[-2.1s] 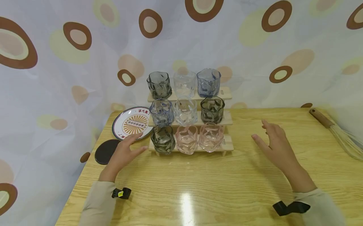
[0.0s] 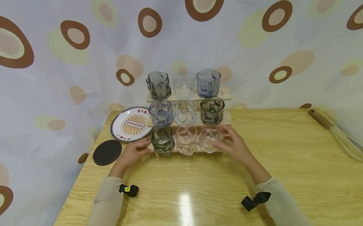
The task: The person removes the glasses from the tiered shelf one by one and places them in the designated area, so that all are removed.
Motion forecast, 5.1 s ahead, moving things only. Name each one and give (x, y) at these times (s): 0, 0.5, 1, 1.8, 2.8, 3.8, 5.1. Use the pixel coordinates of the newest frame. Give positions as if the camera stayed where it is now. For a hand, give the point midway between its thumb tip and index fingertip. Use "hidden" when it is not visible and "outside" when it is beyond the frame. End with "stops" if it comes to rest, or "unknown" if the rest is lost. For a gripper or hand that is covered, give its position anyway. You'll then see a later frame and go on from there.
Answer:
pink glass: (210, 138) (210, 138) (212, 140) (240, 137) (248, 117) (242, 114) (243, 115)
right hand: (218, 133) (218, 134) (219, 135) (246, 133) (253, 115) (247, 113) (256, 110)

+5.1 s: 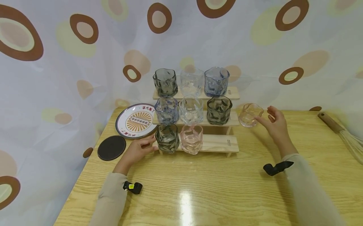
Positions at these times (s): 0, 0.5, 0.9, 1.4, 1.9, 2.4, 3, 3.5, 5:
pink glass: (192, 139) (192, 139) (192, 139) (192, 139) (192, 139) (191, 139) (191, 138) (194, 140) (266, 138)
right hand: (264, 111) (264, 114) (250, 123) (222, 133) (204, 135) (198, 134) (197, 133) (198, 135) (268, 133)

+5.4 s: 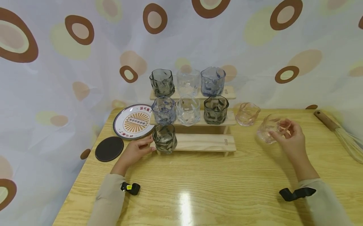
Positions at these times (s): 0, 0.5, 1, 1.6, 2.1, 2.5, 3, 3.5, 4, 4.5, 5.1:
pink glass: (273, 130) (273, 122) (271, 120) (269, 117) stops
right hand: (274, 125) (277, 117) (274, 115) (272, 113) (274, 112) (278, 114) (285, 111) (268, 112) (236, 125) (210, 133) (187, 138)

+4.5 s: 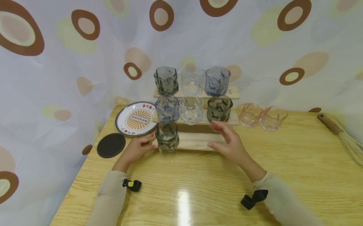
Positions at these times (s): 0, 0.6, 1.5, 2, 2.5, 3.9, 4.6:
dark green glass: (167, 137) (167, 137) (167, 137) (168, 137) (175, 142) (245, 140) (289, 136)
right hand: (213, 133) (189, 137) (174, 132) (173, 133) (181, 138) (250, 136) (291, 133)

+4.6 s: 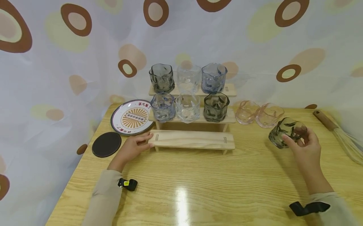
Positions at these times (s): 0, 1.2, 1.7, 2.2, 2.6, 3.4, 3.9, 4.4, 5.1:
dark green glass: (285, 133) (293, 120) stops
right hand: (288, 131) (296, 115) (295, 113) (296, 115) (300, 114) (293, 111) (259, 114) (230, 108) (221, 102)

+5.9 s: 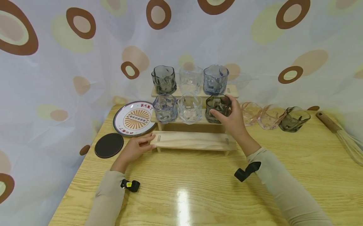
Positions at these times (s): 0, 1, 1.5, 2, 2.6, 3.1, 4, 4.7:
dark green glass: (218, 109) (232, 112) (250, 115) (258, 123) (255, 128) stops
right hand: (221, 102) (235, 105) (254, 109) (260, 117) (257, 122) (254, 123) (261, 122) (253, 113)

